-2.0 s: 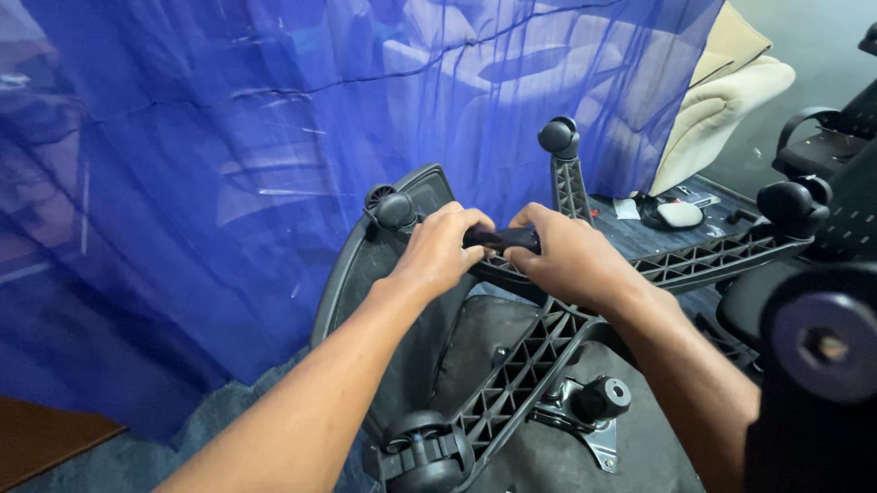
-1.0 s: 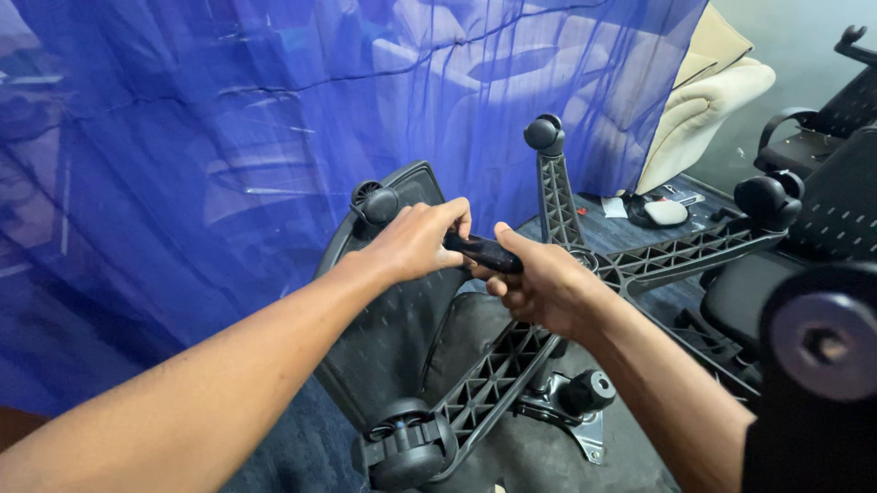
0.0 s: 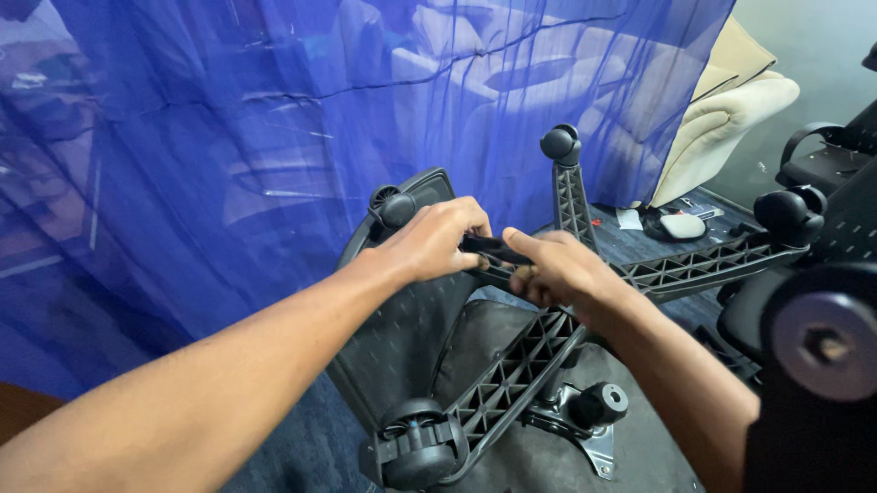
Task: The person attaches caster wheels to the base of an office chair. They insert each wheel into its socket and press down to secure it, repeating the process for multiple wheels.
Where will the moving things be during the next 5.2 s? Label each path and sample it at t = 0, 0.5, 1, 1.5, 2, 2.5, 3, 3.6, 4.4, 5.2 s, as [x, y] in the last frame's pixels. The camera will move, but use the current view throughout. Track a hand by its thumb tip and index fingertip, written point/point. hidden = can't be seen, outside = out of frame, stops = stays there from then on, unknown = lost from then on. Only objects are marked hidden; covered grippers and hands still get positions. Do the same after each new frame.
black-handled screwdriver: [489, 248] [490, 245] [490, 248] [489, 251] [487, 247] [494, 271] [480, 255] [479, 256] [479, 255] [486, 258]
left hand: [479, 261]/[478, 238] [478, 262]/[477, 234] [474, 263]/[475, 244] [469, 266]/[465, 244] [472, 260]/[469, 241] [467, 273]/[479, 253] [467, 266]/[470, 243] [462, 264]/[465, 244] [458, 268]/[466, 246] [467, 267]/[474, 244]
right hand: [504, 230]/[506, 273] [506, 250]/[529, 282] [505, 260]/[526, 275] [488, 267]/[510, 239] [493, 254]/[505, 273] [510, 257]/[491, 292] [491, 238]/[495, 285] [488, 238]/[491, 285] [490, 268]/[509, 267] [500, 234]/[496, 285]

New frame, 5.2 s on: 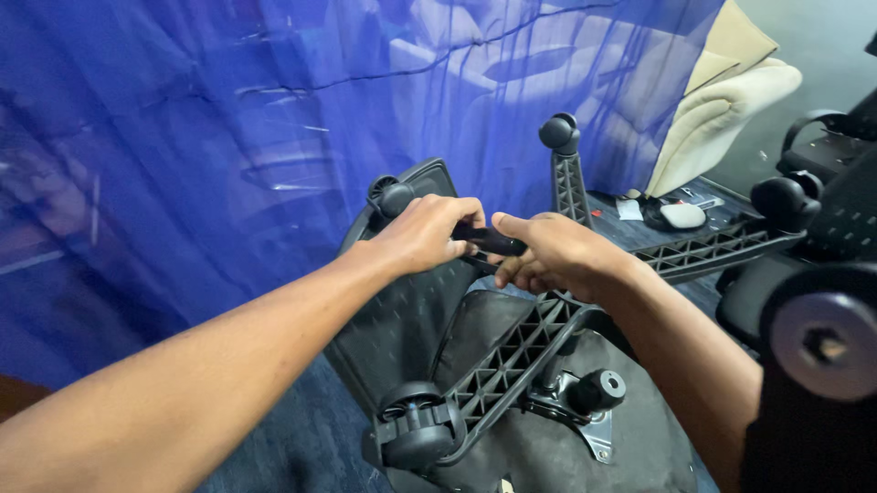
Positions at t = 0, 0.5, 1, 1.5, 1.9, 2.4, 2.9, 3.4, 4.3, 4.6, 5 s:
black-handled screwdriver: [485, 240] [475, 237] [477, 244] [469, 241] [479, 234] [476, 245] [478, 257] [466, 239] [481, 241] [480, 237] [493, 245]
left hand: [466, 249]/[473, 226] [455, 247]/[463, 229] [453, 247]/[457, 225] [452, 249]/[460, 225] [455, 247]/[463, 225] [455, 256]/[463, 234] [454, 261]/[468, 245] [459, 248]/[461, 224] [451, 249]/[465, 232] [457, 248]/[465, 229] [465, 249]/[478, 231]
right hand: [498, 215]/[494, 266] [488, 256]/[512, 256] [487, 224]/[493, 272] [486, 234]/[504, 273] [484, 247]/[508, 246] [485, 262]/[514, 270] [481, 275]/[502, 291] [480, 246]/[498, 261] [486, 255]/[508, 228] [492, 205]/[473, 257] [505, 223]/[495, 267]

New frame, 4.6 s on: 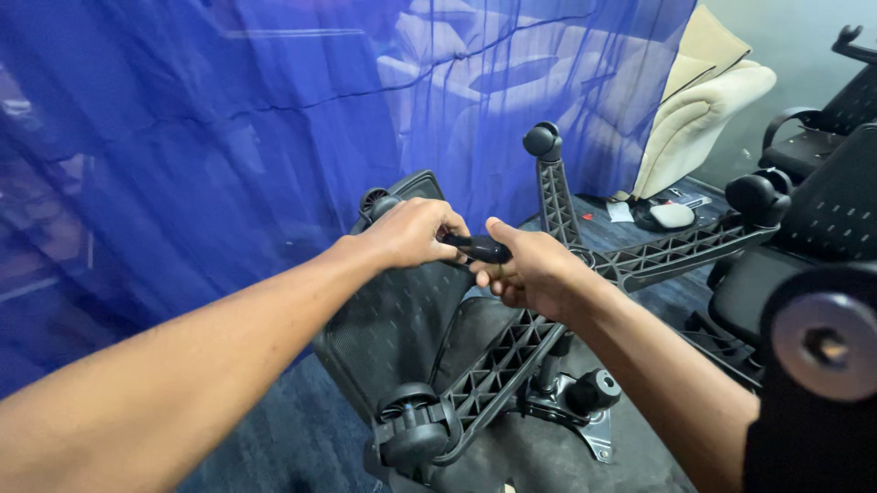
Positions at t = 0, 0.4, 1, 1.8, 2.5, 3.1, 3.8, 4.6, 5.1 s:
black-handled screwdriver: [474, 246] [487, 253] [485, 267] [480, 248] [483, 253] [468, 249] [477, 260] stops
right hand: [484, 215]/[467, 266] [498, 232]/[489, 275] [495, 250]/[481, 289] [492, 268]/[511, 262] [492, 269]/[498, 279] [484, 248]/[484, 270] [482, 273]/[499, 248] [485, 277]/[503, 271] [492, 236]/[482, 273]

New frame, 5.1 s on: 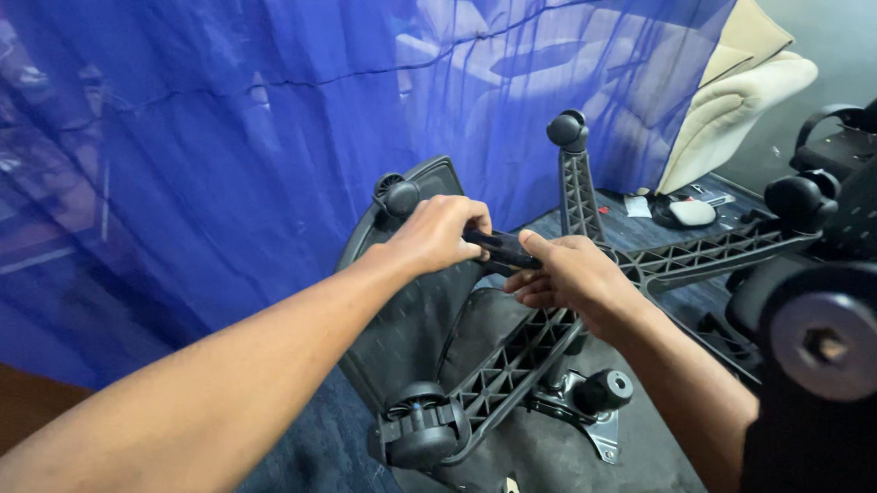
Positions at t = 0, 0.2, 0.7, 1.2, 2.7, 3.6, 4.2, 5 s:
black-handled screwdriver: [500, 248] [497, 243] [508, 243] [505, 249] [500, 243] [499, 255] [494, 247] [475, 205]
left hand: [481, 255]/[481, 234] [480, 256]/[483, 236] [490, 253]/[494, 234] [489, 259]/[492, 237] [484, 253]/[493, 234] [473, 259]/[487, 241] [470, 253]/[484, 233] [473, 232]/[472, 218]
right hand: [519, 227]/[505, 265] [506, 259]/[532, 233] [510, 254]/[531, 265] [528, 226]/[498, 268] [505, 264]/[522, 236] [512, 234]/[484, 268] [504, 222]/[479, 250] [468, 221]/[495, 182]

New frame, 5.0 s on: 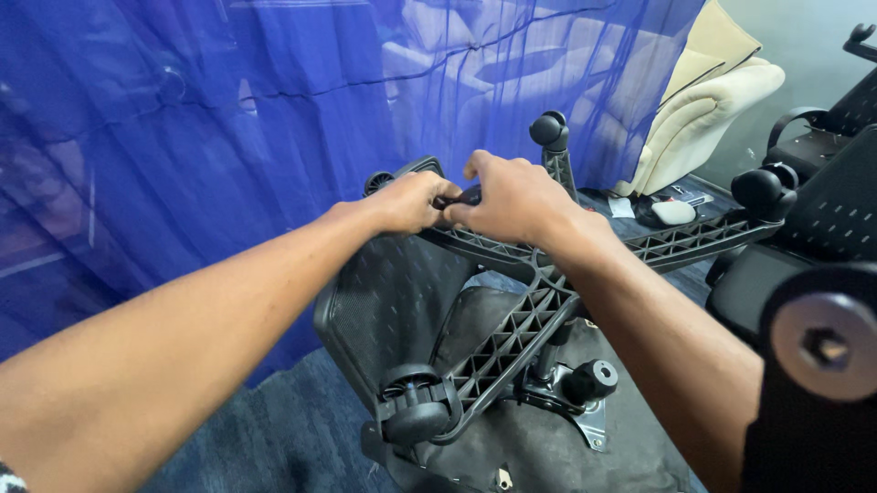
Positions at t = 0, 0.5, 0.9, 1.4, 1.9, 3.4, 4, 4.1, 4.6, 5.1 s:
black-handled screwdriver: [458, 200] [456, 198] [455, 188] [463, 176] [459, 174] [587, 143] [596, 166] [591, 170] [582, 171] [580, 168]
left hand: [456, 227]/[455, 214] [458, 222]/[461, 202] [457, 219]/[451, 190] [456, 212]/[451, 178] [448, 207]/[455, 180] [600, 121]/[585, 108] [613, 146]/[599, 127] [608, 151]/[598, 131] [600, 153]/[600, 132] [601, 147]/[577, 124]
right hand: [451, 215]/[476, 177] [450, 181]/[486, 204] [454, 161]/[487, 201] [452, 166]/[483, 168] [454, 179]/[460, 157] [565, 184]/[584, 198] [572, 199]/[586, 213] [571, 207]/[583, 217] [571, 200]/[583, 202] [564, 209]/[572, 211]

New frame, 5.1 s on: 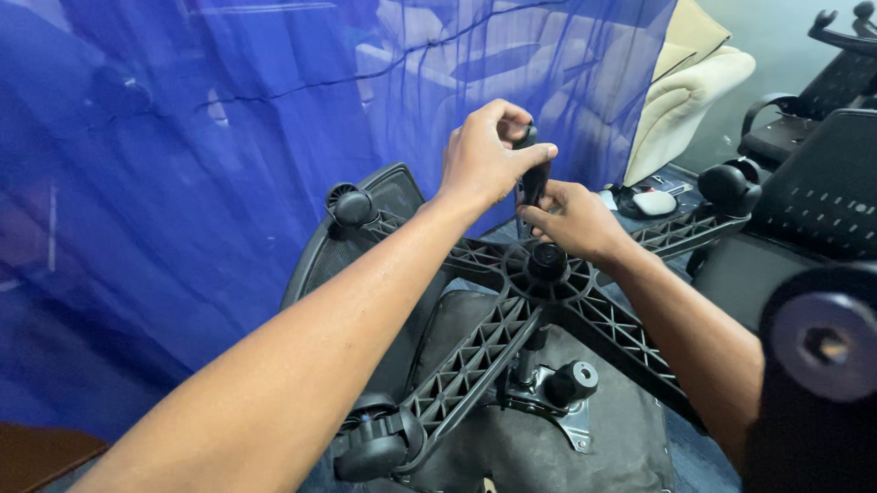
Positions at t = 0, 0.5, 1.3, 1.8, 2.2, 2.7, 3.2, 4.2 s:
left hand: [551, 153]/[527, 130] [541, 159]/[538, 145] [541, 158]/[543, 131] [538, 159]/[531, 137] [546, 174]/[515, 130] [551, 193]/[515, 132] [531, 165]/[520, 146] [537, 159]/[541, 137]
right hand: [522, 215]/[532, 216] [524, 215]/[535, 209] [513, 219]/[545, 216] [521, 215]/[536, 209] [524, 203]/[523, 194] [523, 198]/[509, 169] [518, 214]/[528, 197] [512, 210]/[509, 191]

